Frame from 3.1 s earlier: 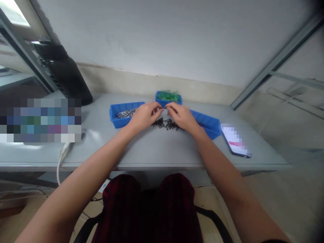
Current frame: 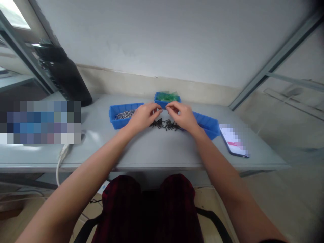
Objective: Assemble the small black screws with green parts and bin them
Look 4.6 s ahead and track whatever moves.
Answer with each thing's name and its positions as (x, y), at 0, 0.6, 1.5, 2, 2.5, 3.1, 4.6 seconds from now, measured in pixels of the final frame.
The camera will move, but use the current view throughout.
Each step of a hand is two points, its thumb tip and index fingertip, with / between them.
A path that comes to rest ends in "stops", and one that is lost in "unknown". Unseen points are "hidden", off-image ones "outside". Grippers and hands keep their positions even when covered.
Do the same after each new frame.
small black screw: (164, 109) (163, 109) (164, 111) (179, 117) hidden hidden hidden
left hand: (161, 111)/(161, 111) (161, 110)/(161, 110) (162, 115)/(162, 117) (170, 122)/(169, 120) (167, 129)/(168, 122) (170, 126)/(171, 123) (158, 110)/(158, 112)
right hand: (167, 109)/(165, 110) (165, 111)/(163, 114) (166, 109)/(165, 111) (183, 120)/(180, 121) (181, 112)/(176, 110) (168, 106)/(162, 103) (163, 111)/(158, 110)

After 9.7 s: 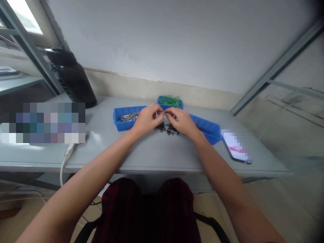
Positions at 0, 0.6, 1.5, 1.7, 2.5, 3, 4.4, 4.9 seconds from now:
left hand: (161, 114)/(161, 117) (161, 114)/(161, 116) (162, 113)/(162, 115) (166, 114)/(166, 117) (166, 126)/(165, 128) (160, 128)/(161, 132) (165, 116)/(166, 117) (163, 121)/(164, 122)
right hand: (167, 115)/(163, 114) (167, 115)/(163, 114) (168, 111)/(165, 109) (168, 110)/(165, 109) (199, 118)/(196, 117) (177, 109)/(173, 107) (171, 118)/(167, 118) (171, 117)/(168, 118)

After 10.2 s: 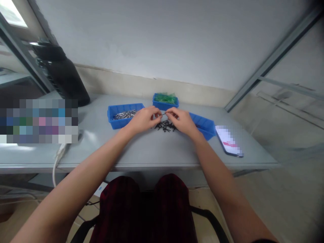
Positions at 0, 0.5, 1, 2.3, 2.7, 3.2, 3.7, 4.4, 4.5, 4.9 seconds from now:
left hand: (160, 117)/(161, 119) (160, 118)/(161, 119) (160, 117)/(161, 118) (157, 128)/(159, 129) (155, 127)/(157, 130) (155, 123)/(159, 120) (153, 112)/(158, 108) (157, 111)/(158, 111) (157, 111)/(158, 110) (160, 111)/(160, 112)
right hand: (167, 114)/(165, 116) (167, 115)/(165, 116) (167, 115)/(165, 116) (164, 109)/(160, 108) (158, 115)/(153, 117) (161, 113)/(157, 114) (159, 111)/(157, 111) (160, 111)/(157, 112) (160, 111)/(158, 111) (162, 108)/(159, 108)

